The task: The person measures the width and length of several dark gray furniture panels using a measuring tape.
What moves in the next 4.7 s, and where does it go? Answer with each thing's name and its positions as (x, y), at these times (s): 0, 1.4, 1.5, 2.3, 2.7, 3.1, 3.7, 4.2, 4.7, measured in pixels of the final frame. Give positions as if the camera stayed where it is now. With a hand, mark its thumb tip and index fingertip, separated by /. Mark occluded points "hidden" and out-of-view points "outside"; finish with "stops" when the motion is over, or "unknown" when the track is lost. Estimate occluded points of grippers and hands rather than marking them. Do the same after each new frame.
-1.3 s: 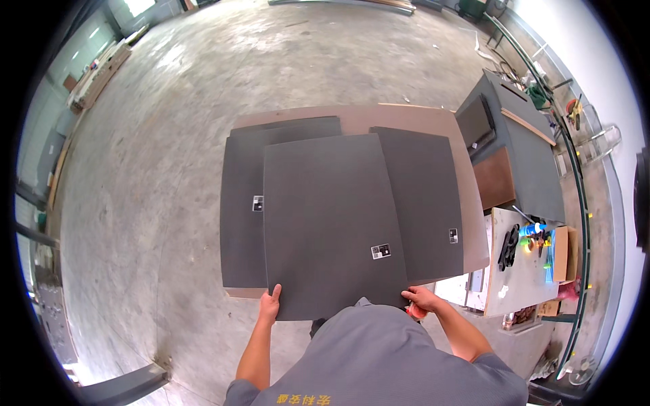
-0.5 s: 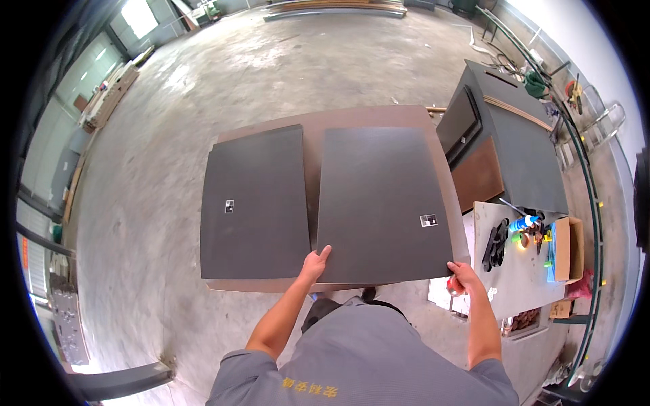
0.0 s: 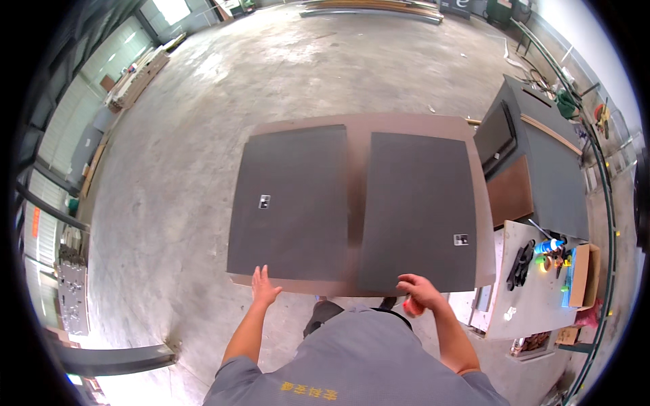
red tape measure: (412, 306) (338, 276) (328, 274) (358, 271) (359, 266) (360, 267) (359, 266) (361, 266) (353, 269)
left hand: (281, 288)/(264, 266) (254, 254)/(248, 234) (268, 257)/(269, 242) (231, 252)/(228, 251) (233, 250)/(231, 249) (233, 251)/(231, 251) (237, 257)/(231, 251) stops
right hand: (401, 284)/(400, 279) (325, 252)/(347, 241) (311, 251)/(332, 239) (346, 260)/(357, 263) (356, 255)/(365, 257) (359, 255)/(364, 256) (358, 254)/(364, 255) (356, 255)/(363, 255) (355, 257)/(359, 260)

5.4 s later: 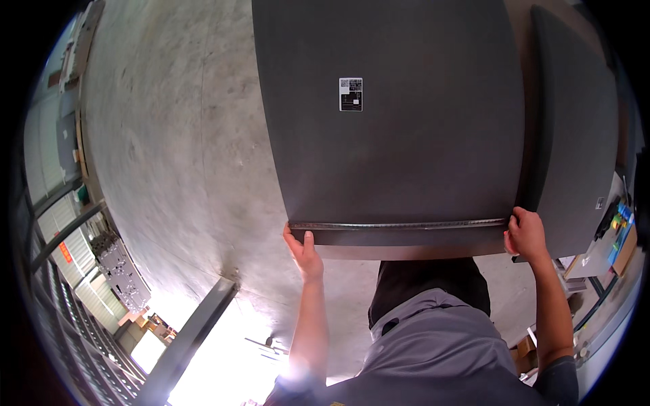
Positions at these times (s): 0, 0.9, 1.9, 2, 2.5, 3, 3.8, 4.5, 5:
dark gray furniture panel: (398, 107) (398, 107) (398, 107) (398, 107) (398, 107) (403, 95) (380, 176) (401, 248) (404, 262)
red tape measure: (511, 242) (512, 240) (513, 251) (507, 268) (479, 278) (452, 283) (384, 285) (399, 338) (399, 345)
left hand: (307, 232)/(292, 219) (297, 227)/(294, 219) (298, 219)/(296, 215) (293, 225)/(290, 220) (300, 202)/(285, 194) (305, 189)/(297, 187) (325, 265)/(332, 265) (315, 170)/(298, 161) (300, 182)/(301, 178)
right hand: (514, 216)/(516, 222) (513, 215)/(517, 219) (508, 224)/(508, 223) (496, 242)/(496, 244) (473, 255)/(469, 264) (452, 265)/(447, 265) (397, 270)/(385, 269) (417, 323)/(401, 329) (417, 335)/(401, 340)

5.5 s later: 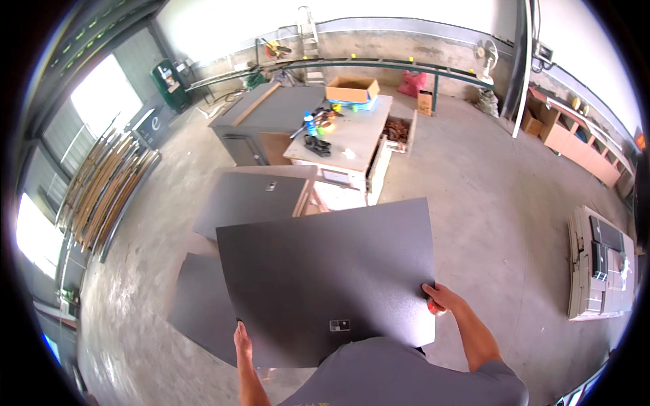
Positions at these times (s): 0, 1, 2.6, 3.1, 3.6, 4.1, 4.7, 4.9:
dark gray furniture panel: (330, 284) (454, 122) (396, 48) (357, 48) (326, 61) (308, 65) (299, 68) (296, 70)
red tape measure: (435, 306) (511, 199) (433, 66) (382, 55) (339, 67) (323, 67) (323, 68) (318, 76)
left hand: (237, 322)/(245, 322) (391, 131)/(389, 141) (373, 75)/(372, 82) (350, 79)/(353, 88) (329, 88)/(337, 97) (318, 92)/(326, 99) (317, 84)/(311, 89) (316, 82)/(310, 87)
right hand: (424, 284)/(427, 296) (511, 180)/(507, 193) (424, 62)/(427, 66) (373, 54)/(379, 57) (332, 67)/(338, 70) (316, 71)/(324, 71) (314, 71)/(321, 72) (310, 79)/(317, 76)

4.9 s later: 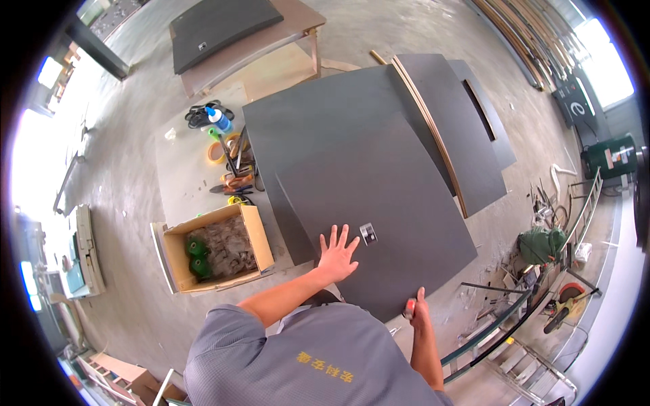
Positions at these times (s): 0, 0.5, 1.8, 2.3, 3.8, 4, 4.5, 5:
dark gray furniture panel: (378, 211) (349, 164) (347, 163) (349, 161) (330, 128) stops
red tape measure: (410, 308) (381, 266) (428, 225) (432, 225) (216, 320) (190, 308) (157, 282) (132, 258)
left hand: (356, 262)/(356, 236) (330, 204)/(327, 179) (323, 267)/(302, 245) (324, 268)/(304, 246) (226, 375)/(227, 373) (232, 393)/(234, 393) (173, 349)/(175, 350) (100, 281)/(101, 281)
right hand: (422, 288)/(412, 303) (380, 247)/(376, 257) (427, 210)/(431, 203) (429, 211)/(429, 208) (204, 322)/(211, 315) (184, 315)/(190, 309) (155, 277)/(161, 274) (126, 256)/(132, 259)

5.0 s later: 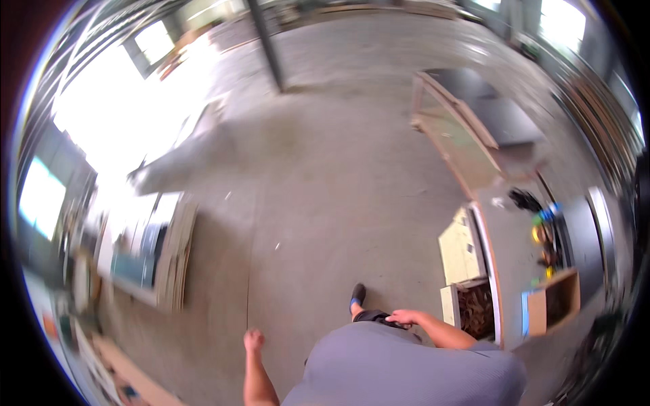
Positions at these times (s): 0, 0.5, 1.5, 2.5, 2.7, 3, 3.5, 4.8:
red tape measure: (398, 323) (385, 248) (393, 105) (450, 112) (446, 111) (447, 114) (451, 112) (446, 114)
left hand: (255, 336)/(257, 336) (295, 257)/(295, 262) (389, 104)/(388, 107) (414, 84)/(411, 86) (412, 83)/(409, 84) stops
right hand: (383, 320)/(391, 324) (375, 238)/(375, 243) (389, 100)/(391, 103) (451, 110)/(450, 113) (447, 106)/(446, 109) (448, 108)/(448, 112) (453, 109)/(453, 112) (447, 106)/(445, 109)

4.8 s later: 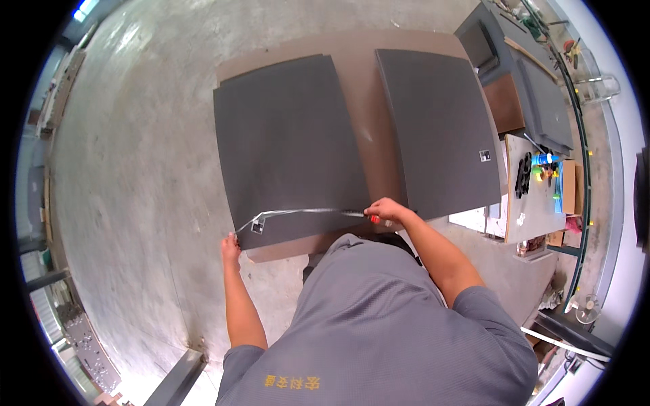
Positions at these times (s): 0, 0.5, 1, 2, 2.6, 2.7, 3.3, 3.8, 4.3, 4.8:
dark gray furniture panel: (289, 147) (293, 156) (311, 142) (527, 199) (540, 318) (538, 332) (557, 332) (586, 294) (595, 226) (585, 155)
red tape measure: (377, 218) (382, 225) (401, 226) (475, 303) (464, 358) (472, 361) (510, 340) (545, 315) (574, 274) (594, 208)
left hand: (231, 232)/(235, 235) (234, 217)/(244, 222) (244, 209)/(254, 209) (493, 192)/(483, 196) (540, 285)/(537, 280) (545, 294)/(542, 288) (568, 298)/(565, 293) (590, 265)/(588, 262) (597, 221)/(594, 218) (590, 175)/(586, 176)
right hand: (365, 213)/(369, 217) (372, 218)/(376, 222) (393, 217)/(398, 222) (481, 292)/(475, 292) (470, 353)/(464, 354) (477, 357)/(473, 357) (509, 342)/(507, 340) (545, 317)/(543, 316) (575, 272)/(572, 272) (593, 205)/(592, 206)

